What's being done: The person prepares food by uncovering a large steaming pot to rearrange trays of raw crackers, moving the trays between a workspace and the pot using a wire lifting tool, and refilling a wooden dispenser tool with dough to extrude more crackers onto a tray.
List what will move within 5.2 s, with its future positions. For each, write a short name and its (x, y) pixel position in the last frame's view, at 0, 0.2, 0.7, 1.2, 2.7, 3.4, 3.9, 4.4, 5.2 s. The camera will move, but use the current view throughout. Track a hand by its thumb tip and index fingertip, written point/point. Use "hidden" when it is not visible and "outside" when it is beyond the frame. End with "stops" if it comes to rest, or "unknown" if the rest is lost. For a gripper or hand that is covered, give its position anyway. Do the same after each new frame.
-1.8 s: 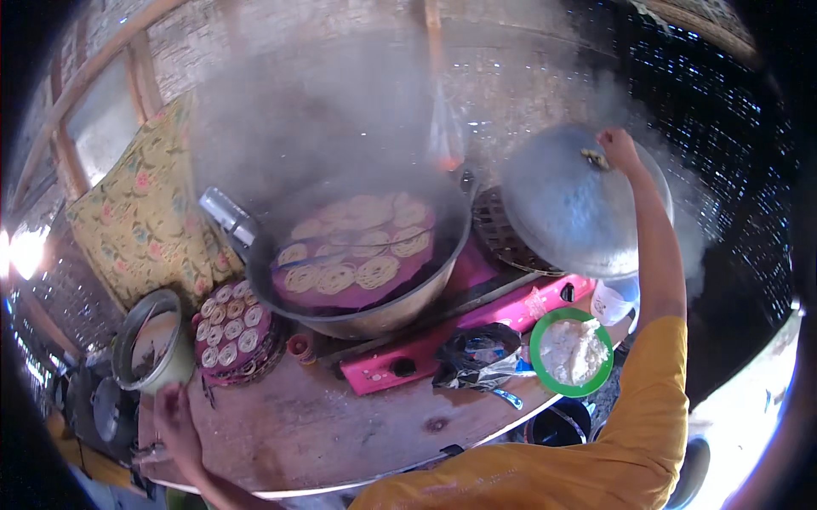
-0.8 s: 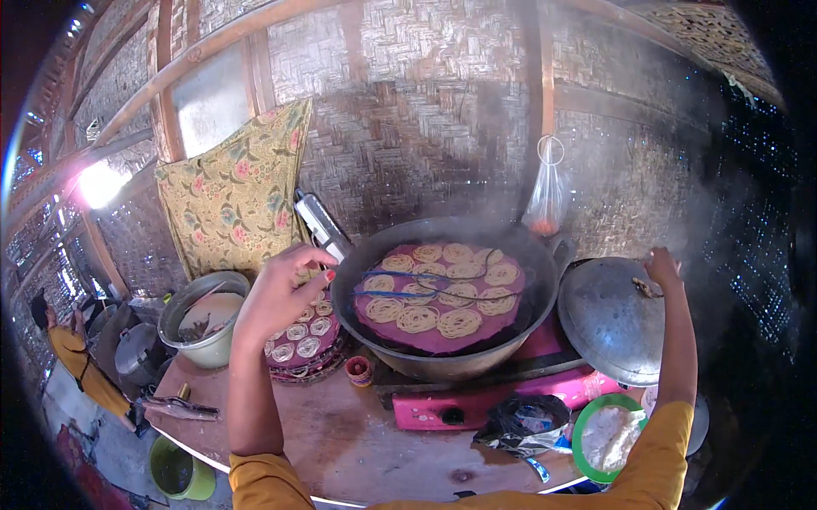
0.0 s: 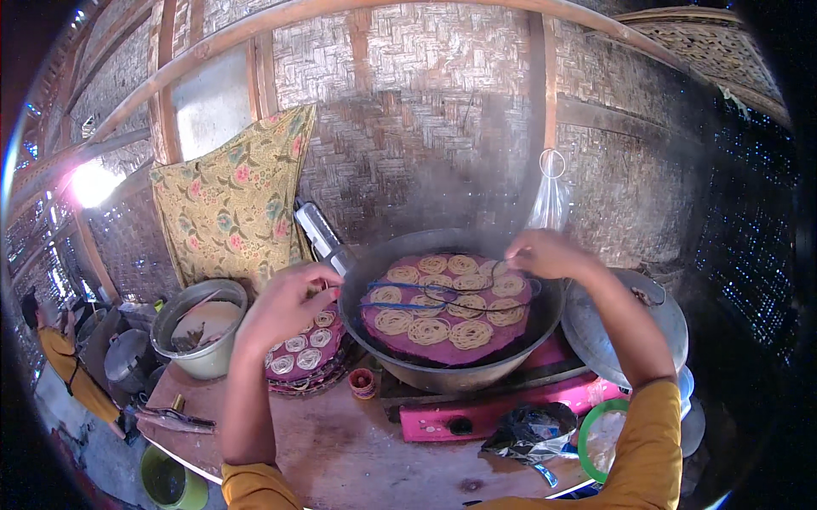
tray stack of yellow steamed crackers: (446, 306) (446, 306) (445, 312) (449, 308) (248, 476) (299, 481) (314, 465) stops
left hand: (333, 297)/(337, 281) (384, 297)/(386, 288) (428, 304)/(430, 299) (429, 238)/(424, 245) unknown
right hand: (514, 264)/(513, 258) (468, 297)/(468, 292) (481, 242)/(479, 244) (579, 156)/(572, 163) (347, 117)/(345, 163) (379, 349)/(402, 350) (518, 505)/(530, 489) (411, 503)/(419, 488) (329, 480)/(338, 474)

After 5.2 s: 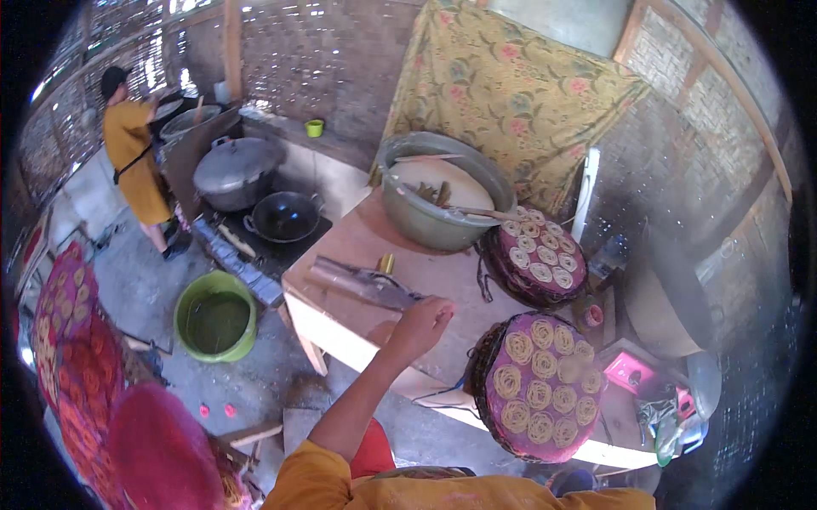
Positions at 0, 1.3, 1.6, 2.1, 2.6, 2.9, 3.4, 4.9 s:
tray stack of white raw crackers: (537, 255) (537, 255) (535, 254) (549, 243) (550, 234) (546, 238) (548, 236) (578, 188)
left hand: (447, 314)/(450, 307) (474, 265)/(474, 263) (470, 258)/(473, 259) (530, 231)/(529, 230) (531, 230)/(532, 226) (529, 231)/(529, 227) (533, 226)/(533, 223) (570, 107)/(571, 114)
right hand: (555, 393)/(556, 388) (587, 300)/(590, 304) (591, 283)/(596, 284) (616, 255)/(619, 259) (614, 245)/(620, 250) (593, 269)/(602, 267) (626, 241)/(624, 242) (657, 195)/(660, 196)

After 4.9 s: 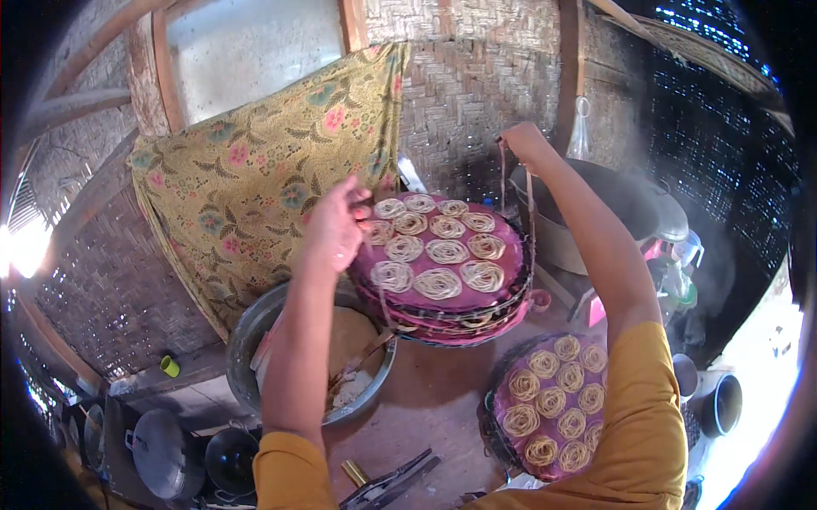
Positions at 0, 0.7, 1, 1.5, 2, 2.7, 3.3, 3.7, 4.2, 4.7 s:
large metal pot lid: (670, 214) (670, 214) (670, 214) (670, 214) (670, 214) (670, 214) (670, 214) (637, 217) (665, 172) (650, 134)
tray stack of white raw crackers: (438, 255) (647, 324) (733, 309) (695, 195) (617, 173) (596, 204) (615, 201) stops
left hand: (351, 177)/(358, 183) (459, 24)/(472, 64) (673, 123)/(662, 142) (635, 53)/(608, 63) (554, 105)/(532, 105) (549, 167)/(541, 174) (635, 187)/(621, 182) (687, 244)/(678, 229) (736, 354)/(733, 344) (720, 441)/(714, 444)
right hand: (506, 150)/(509, 146) (703, 95)/(703, 114) (763, 144)/(761, 154) (726, 97)/(726, 107) (641, 93)/(643, 101) (610, 123)/(604, 129) (652, 145)/(649, 147) (649, 181)/(649, 181) (668, 136)/(667, 136) (638, 80)/(632, 79)

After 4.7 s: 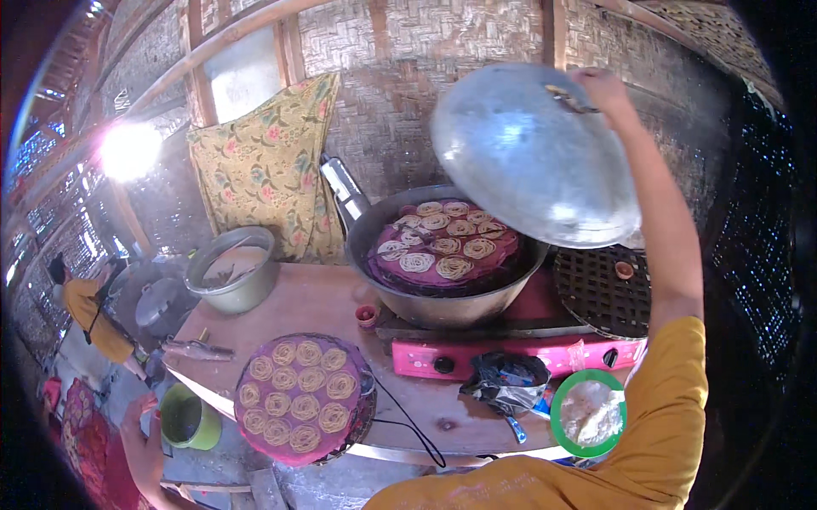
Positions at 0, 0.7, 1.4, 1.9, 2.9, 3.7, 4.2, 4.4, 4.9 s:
large metal pot lid: (536, 156) (441, 226) (430, 237) stops
wooden dough press: (198, 349) (198, 349) (198, 349) (198, 349) (198, 349) (205, 346) (148, 341) (159, 384) (429, 446)
left hand: (153, 416)/(150, 401) outside outside outside outside (230, 346)/(231, 338) (153, 327)/(152, 317) (144, 367)/(161, 347) (216, 367)/(219, 353)
right hand: (572, 75)/(575, 77) (446, 151)/(444, 150) (465, 160)/(466, 160) (409, 318)/(394, 282) (343, 507)/(344, 504) (364, 483)/(368, 480) (247, 480)/(257, 453) (227, 453)/(243, 420) (440, 487)/(468, 484)

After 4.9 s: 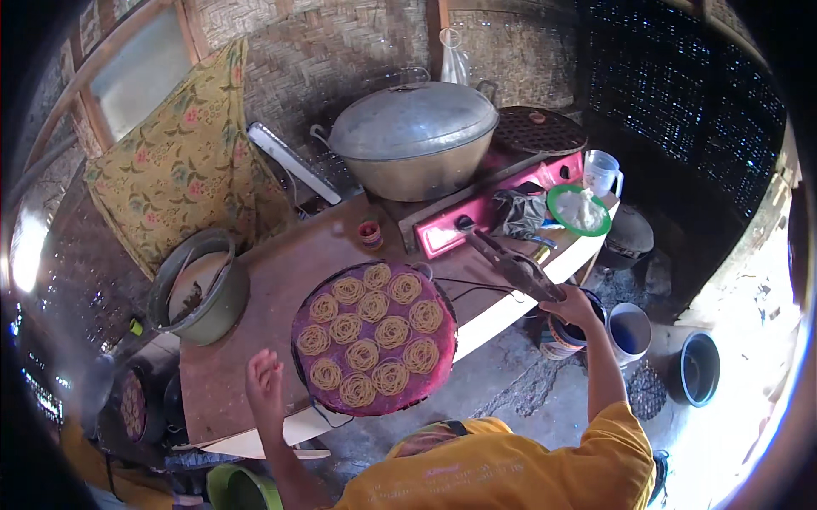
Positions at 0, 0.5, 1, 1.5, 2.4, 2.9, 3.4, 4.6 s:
tray stack of yellow steamed crackers: (373, 338) (373, 338) (373, 338) (368, 344) (321, 368) (217, 405) (198, 411) (204, 405)
wooden dough press: (517, 270) (500, 264) stops
left hand: (280, 369)/(267, 355) (330, 418)/(359, 418) (311, 420)/(312, 417) (275, 413)/(248, 400) (193, 365)/(201, 364) (130, 388)/(136, 384) (130, 400)/(136, 398) outside
right hand: (543, 307)/(553, 296) (534, 269)/(543, 247) (488, 287)/(489, 283) (483, 216)/(476, 210) (391, 224)/(398, 214) (233, 289)/(234, 276) (237, 304)/(238, 298) outside

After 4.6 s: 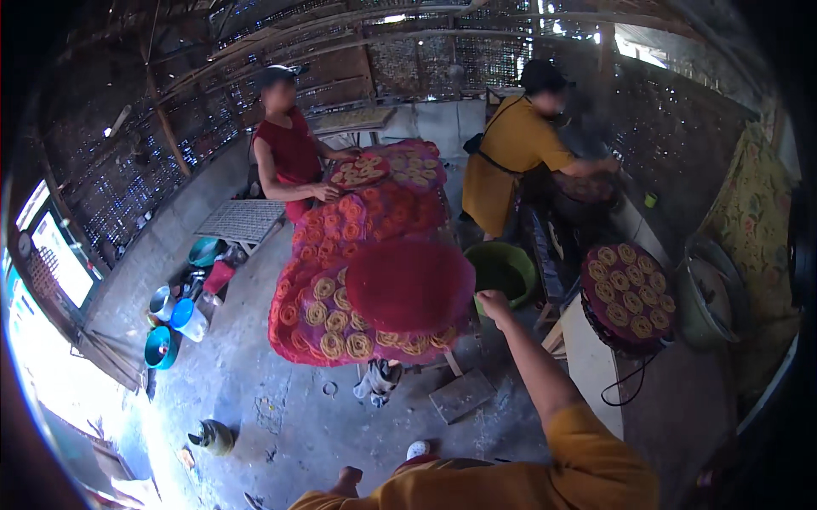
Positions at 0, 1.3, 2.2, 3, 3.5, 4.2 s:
round pink mesh mat: (410, 284) (590, 244) (676, 453) hidden hidden hidden
round purple mesh mat: hidden hidden hidden (664, 456) (662, 440) (666, 439)
left hand: (356, 482)/(358, 482) (380, 414)/(382, 415) (636, 450)/(652, 443) (636, 476)/(658, 470) (637, 455)/(657, 449) (644, 459)/(663, 450)
right hand: (475, 291)/(475, 297) (680, 273)/(682, 267) (663, 485)/(673, 492) unknown

